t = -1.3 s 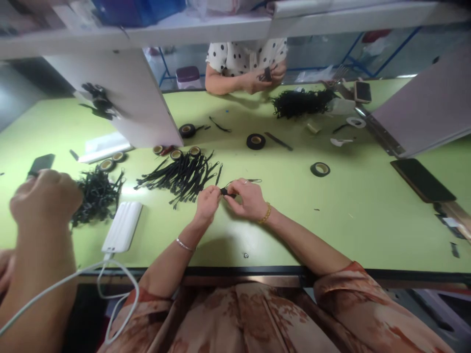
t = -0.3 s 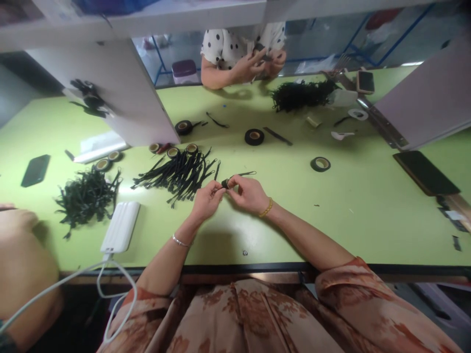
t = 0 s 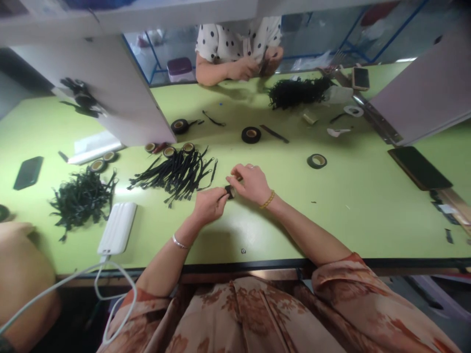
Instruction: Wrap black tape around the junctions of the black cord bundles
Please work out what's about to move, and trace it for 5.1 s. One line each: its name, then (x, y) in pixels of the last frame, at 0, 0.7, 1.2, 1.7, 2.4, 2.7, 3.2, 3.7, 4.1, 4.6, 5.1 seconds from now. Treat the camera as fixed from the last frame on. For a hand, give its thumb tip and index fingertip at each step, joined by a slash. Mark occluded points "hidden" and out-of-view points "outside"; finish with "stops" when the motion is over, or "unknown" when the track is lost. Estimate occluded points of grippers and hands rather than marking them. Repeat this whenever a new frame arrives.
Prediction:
small black tape roll: (229, 191) (235, 183) (231, 184) (228, 190) (234, 188) (236, 183) (227, 184) (231, 196) (236, 205) (234, 203) (234, 183)
left hand: (226, 196)/(225, 201) (230, 198)/(228, 204) (226, 194)/(226, 200) (224, 186)/(219, 194) (229, 202)/(227, 207) (231, 201)/(228, 206) unknown
right hand: (226, 179)/(232, 180) (227, 189)/(231, 179) (230, 185)/(240, 175) (231, 195)/(233, 187) (226, 191)/(229, 192) (228, 187)/(234, 179) (227, 189)/(235, 180) (228, 189)/(232, 189) (227, 187)/(233, 190) (230, 195)/(231, 197) (227, 191)/(233, 182)

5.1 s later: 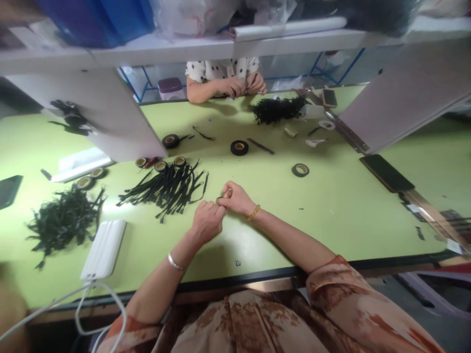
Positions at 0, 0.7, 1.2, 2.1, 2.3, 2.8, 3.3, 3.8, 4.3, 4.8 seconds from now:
small black tape roll: (226, 195) (217, 199) (213, 203) (229, 206) (227, 197) (218, 198) (219, 204) (228, 204) (227, 199) (218, 199)
left hand: (222, 211)/(221, 217) (213, 204)/(215, 205) (209, 199)/(206, 205) (222, 213)/(223, 217) (220, 214)/(222, 218) (215, 205)/(217, 208) (215, 201)/(211, 207) (219, 214)/(224, 214) (217, 214)/(221, 215) (219, 211)/(220, 214)
right hand: (219, 203)/(225, 194) (217, 203)/(225, 193) (214, 210)/(218, 205) (218, 202)/(223, 206) (216, 203)/(222, 198) (217, 204)/(223, 195) (221, 211)/(221, 209) (223, 204)/(226, 207) (219, 206)/(221, 202) (218, 203)/(227, 196)

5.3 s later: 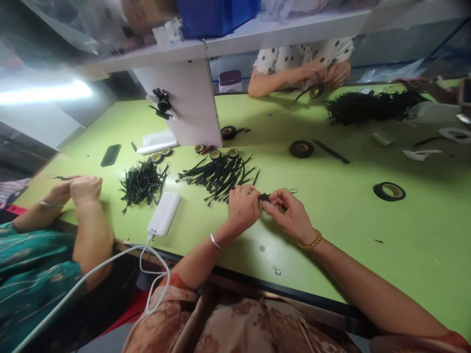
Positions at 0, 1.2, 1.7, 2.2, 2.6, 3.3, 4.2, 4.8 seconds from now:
small black tape roll: (266, 199) (267, 205) (268, 206) (270, 205) (270, 206) (273, 200) (266, 210) (264, 207)
long black cord bundle: (274, 197) (266, 196) (270, 194) (270, 194) (268, 197) (265, 196) (261, 194) (261, 193)
left hand: (257, 199)/(258, 199) (265, 199)/(260, 200) (270, 199)/(261, 200) (267, 199)/(262, 204) (274, 204)/(260, 203) (268, 201)/(262, 207) (265, 199)/(257, 207) (261, 196)/(257, 205)

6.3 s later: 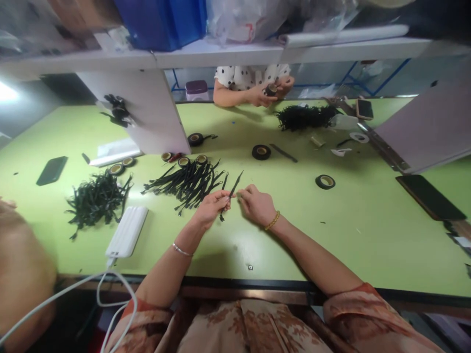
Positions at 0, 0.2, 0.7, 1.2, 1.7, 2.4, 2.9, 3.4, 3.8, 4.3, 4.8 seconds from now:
long black cord bundle: (232, 193) (234, 194) (239, 197) (239, 193) (237, 191) (235, 179) (222, 195) (220, 197) (218, 199) (428, 168) hidden
left hand: (233, 199)/(233, 198) (235, 200)/(228, 200) (239, 210)/(238, 205) (236, 203)/(231, 210) (229, 199)/(227, 208) (219, 187)/(216, 178) (222, 189)/(219, 192) (212, 185)/(211, 182) (208, 183)/(204, 183) (225, 190)/(222, 188) (238, 196)/(233, 195)
right hand: (241, 199)/(239, 197) (241, 190)/(236, 191) (236, 194)/(242, 199) (249, 179)/(251, 182) (244, 185)/(243, 186) (244, 186)/(246, 193) (228, 202)/(231, 212) (229, 201)/(230, 214) (225, 206)/(230, 219) (417, 191)/(408, 197) outside

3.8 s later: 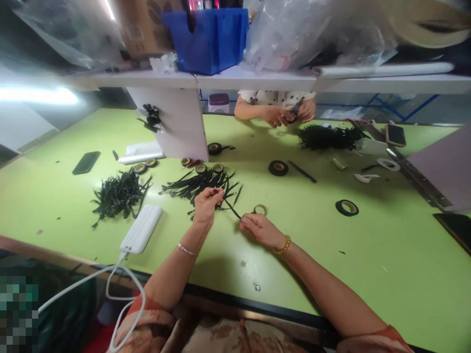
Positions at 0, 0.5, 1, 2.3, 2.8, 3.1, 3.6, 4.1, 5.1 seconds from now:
long black cord bundle: (233, 209) outside hidden (237, 200) (237, 208) (232, 194) (244, 179) (244, 203) (230, 210)
left hand: (225, 192)/(220, 191) (241, 201)/(237, 199) (254, 210)/(248, 207) (241, 207)/(242, 206) (239, 202)/(234, 206) (238, 206)/(232, 203) (243, 213)/(240, 213) (246, 220)/(252, 220) (232, 199)/(229, 200)
right hand: (240, 218)/(242, 231) (466, 235)/(453, 239) unknown

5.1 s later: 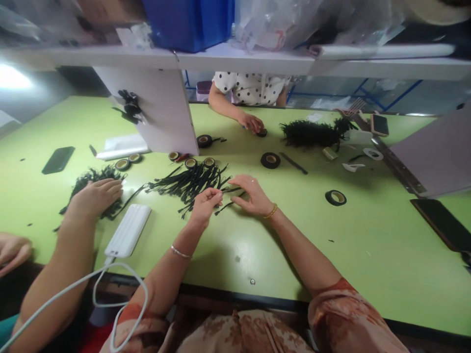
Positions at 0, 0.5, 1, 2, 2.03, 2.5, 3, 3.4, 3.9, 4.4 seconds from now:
small black tape roll: (248, 206) (248, 206) (247, 204) (246, 203) (246, 203) (245, 202) (247, 203) (246, 201) (240, 199) (252, 213)
long black cord bundle: (223, 206) (231, 199) (237, 199) (241, 200) (241, 200) (242, 197) (244, 196) (242, 196) (241, 198) (243, 201)
short black looped cord: (230, 189) (238, 194) (234, 186) (249, 192) (249, 192) (248, 189) (247, 187) (250, 187) (249, 193) (249, 195)
left hand: (225, 194)/(222, 195) (234, 204)/(230, 205) (233, 200)/(233, 198) (241, 206)/(237, 201) (241, 206)/(237, 201) (241, 207)/(236, 195) (240, 207)/(242, 202) (242, 205)/(237, 203) (237, 202)/(232, 202) (244, 213)/(244, 215)
right hand: (233, 195)/(229, 186) (254, 190)/(251, 189) (250, 206)/(252, 210) (242, 198)/(248, 210) (242, 198)/(248, 210) (243, 197)/(249, 209) (243, 196)/(249, 209) (242, 200)/(245, 210) (253, 197)/(251, 201) (241, 203)/(243, 202)

